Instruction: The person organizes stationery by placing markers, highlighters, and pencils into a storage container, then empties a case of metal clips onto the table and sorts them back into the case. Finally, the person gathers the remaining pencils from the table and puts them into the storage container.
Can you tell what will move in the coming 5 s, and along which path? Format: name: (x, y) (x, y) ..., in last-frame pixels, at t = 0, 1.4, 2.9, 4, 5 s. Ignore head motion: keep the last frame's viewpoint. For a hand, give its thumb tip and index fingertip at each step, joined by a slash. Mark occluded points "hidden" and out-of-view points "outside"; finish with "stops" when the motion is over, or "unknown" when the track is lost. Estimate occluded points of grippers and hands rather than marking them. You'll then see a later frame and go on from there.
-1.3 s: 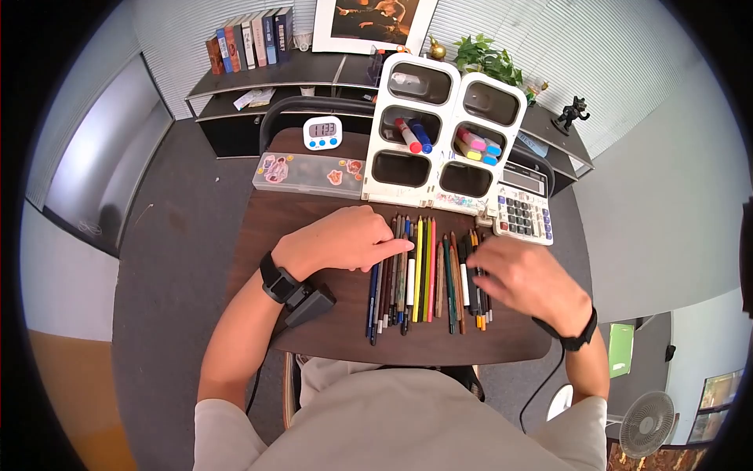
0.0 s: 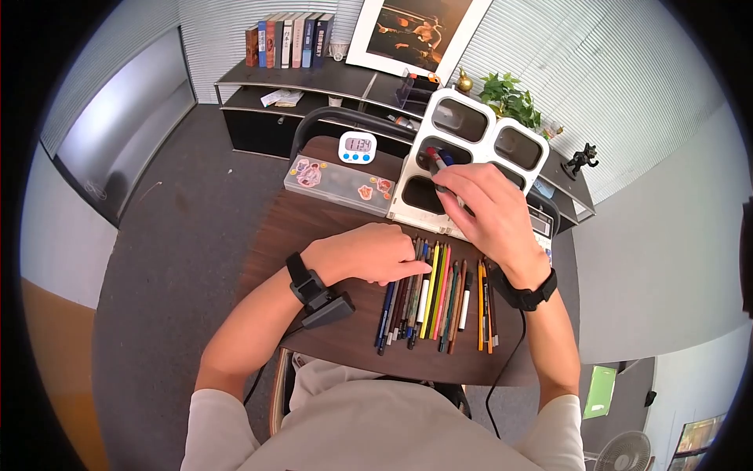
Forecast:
black-capped marker: (453, 194) (427, 160) stops
white pen with black cap: (424, 292) (424, 292) (424, 292) (475, 256) (505, 151)
left hand: (428, 268)/(383, 282) (424, 272)/(380, 286) (425, 262)/(389, 274) (432, 262)/(395, 266) (430, 262)/(393, 266)
right hand: (447, 197)/(443, 180) (488, 300)/(489, 306) (475, 285)/(484, 292) (488, 275)/(484, 267) (540, 167)/(537, 150)

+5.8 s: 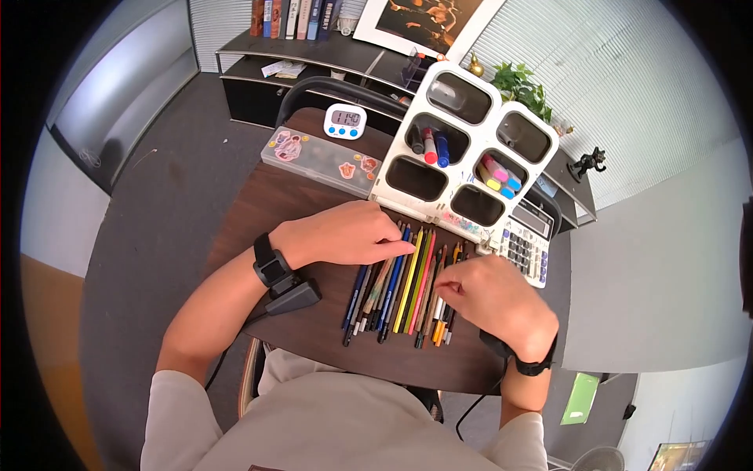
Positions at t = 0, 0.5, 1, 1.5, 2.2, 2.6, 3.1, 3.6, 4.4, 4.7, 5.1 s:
white pen with black cap: (439, 306) (439, 306) (444, 291) (456, 258) (504, 219) (523, 147) (519, 145) (512, 142) stops
black pen: hidden hidden hidden hidden hidden (465, 286) (465, 286) (465, 286) (465, 286) (455, 275) (459, 297)
left hand: (411, 252)/(369, 251) (411, 252)/(370, 251) (409, 254)/(370, 252) (420, 254)/(442, 231) (423, 234)/(446, 198) (412, 233)/(437, 185) (411, 234)/(438, 191) (413, 246)/(369, 247) (416, 254)/(361, 280) (418, 258)/(366, 269) (413, 257)/(370, 260)
right hand: (449, 289)/(447, 282) (447, 292)/(457, 292) (448, 291)/(458, 293) (455, 275)/(466, 277) (514, 240)/(513, 215) (534, 165)/(537, 148) (534, 169)/(537, 153) (471, 294)/(480, 297) (447, 301)/(460, 304) (453, 280)/(461, 275) (447, 326)/(462, 259)

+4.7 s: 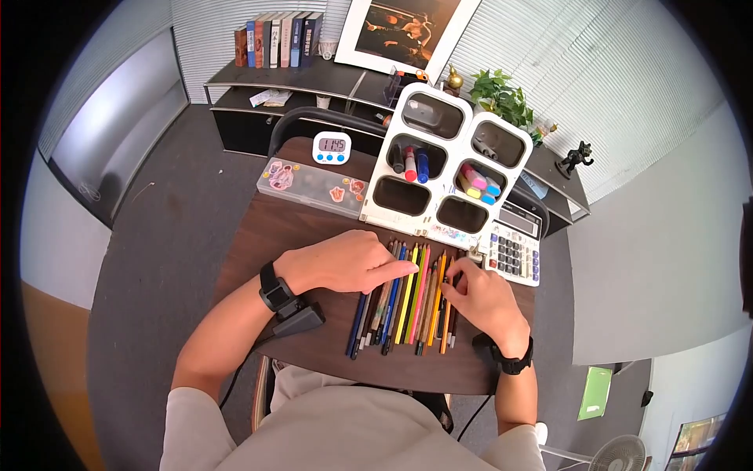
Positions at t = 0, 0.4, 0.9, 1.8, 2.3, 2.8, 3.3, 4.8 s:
black pen: (448, 283) (453, 304) (453, 303) (554, 193) (505, 159) (499, 158) stops
patterned beige pen: (377, 299) (377, 299) (377, 299) (377, 299) (377, 299) (377, 299) (377, 299) (461, 135)
left hand: (410, 270)/(362, 285) (405, 269)/(366, 276) (415, 283)/(421, 273) (417, 272)/(427, 254) (412, 266)/(423, 252) (414, 268)/(418, 255) (412, 258)/(415, 248) (397, 238)/(383, 238)
right hand: (447, 288)/(454, 282) (445, 332)/(453, 268) (448, 341)/(452, 257) (567, 218)/(569, 198) (513, 174)/(514, 158) (507, 174)/(507, 157) (510, 172)/(512, 150) (464, 146)/(465, 126)

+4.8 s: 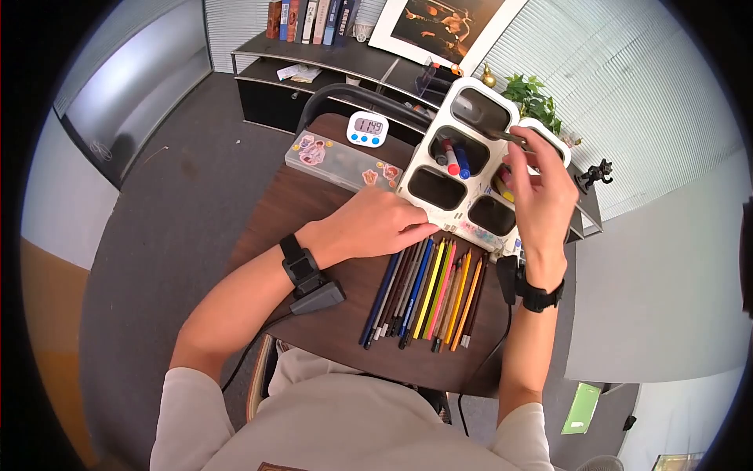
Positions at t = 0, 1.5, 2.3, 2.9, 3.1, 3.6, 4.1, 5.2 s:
patterned beige pen: (508, 138) (475, 124) hidden hidden hidden hidden hidden hidden
brown pen with dark red end: (451, 299) hidden (503, 130) (475, 125) (462, 119) (468, 122) (480, 128) (480, 128)
right hand: (512, 150)/(516, 130) (479, 308)/(467, 295) (513, 139)/(513, 120) (476, 133)/(474, 109) (469, 130)/(465, 107) (470, 131)/(474, 118) (490, 139)/(493, 121) (450, 335)/(444, 327)

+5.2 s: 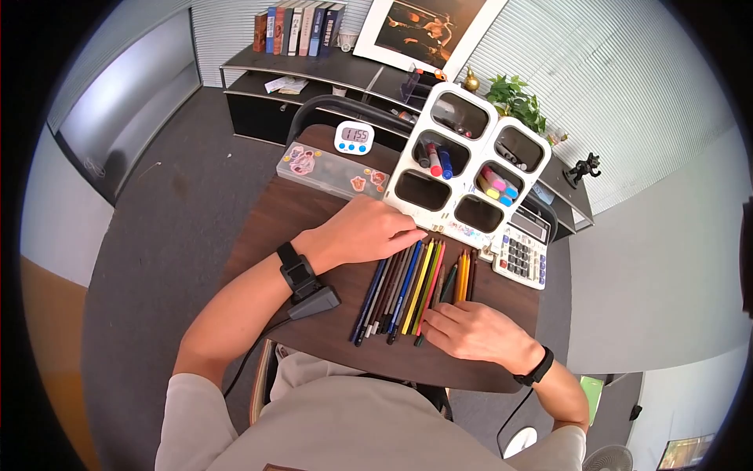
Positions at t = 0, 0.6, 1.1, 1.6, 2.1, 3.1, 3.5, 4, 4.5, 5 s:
brown wooden pen: (437, 294) (464, 124) (462, 127) (451, 124) hidden hidden hidden hidden hidden hidden
dark brown pencil with silver end: (473, 278) (473, 278) (473, 278) (473, 278) (500, 296) (458, 267) (493, 263) (482, 235) (468, 222) (468, 222)
dark brown pencil with silver end: (469, 278) (469, 278) (469, 278) (469, 278) (469, 278) (469, 278) (469, 278) (469, 278) (469, 278) (477, 325)
left hand: (418, 237)/(401, 234) (419, 237)/(399, 235) (420, 240)/(396, 237) (411, 272)/(357, 288) (416, 281)/(372, 295) (430, 215)/(435, 230) (427, 208)/(436, 227) (424, 205)/(430, 227) (427, 209)/(432, 230) (428, 217)/(432, 237)
right hand: (443, 331)/(436, 323) (480, 140)/(482, 123) (468, 139)/(469, 117) (479, 295)/(487, 310) (473, 300)/(479, 300) (459, 303)/(447, 281) (471, 308)/(470, 287) (485, 256)/(476, 240) (462, 285)/(468, 286) (467, 302)/(474, 308)

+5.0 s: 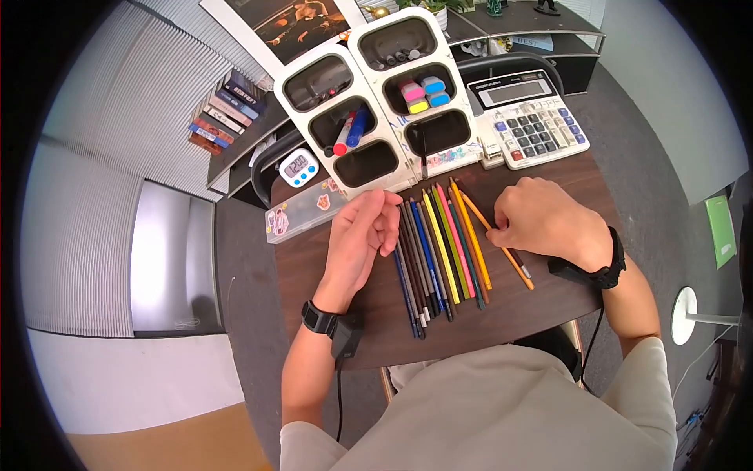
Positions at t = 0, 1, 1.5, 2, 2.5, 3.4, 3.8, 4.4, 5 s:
dark brown pencil with silver end: (514, 256) (452, 158) (438, 162) (433, 162) stops
orange pencil: (498, 241) (498, 241) (498, 241) (498, 241) (498, 241) (493, 179) (472, 180) (419, 157) (412, 160)
left hand: (373, 190)/(398, 202) (415, 232)/(423, 168) (416, 243)/(427, 171) unknown
right hand: (497, 231)/(514, 229) (456, 184)/(450, 144) (453, 190)/(441, 155) (454, 195)/(438, 156) (477, 205)/(480, 194) (493, 208)/(488, 200) (493, 216)/(490, 212) (466, 216)/(442, 149) (473, 217)/(468, 195)

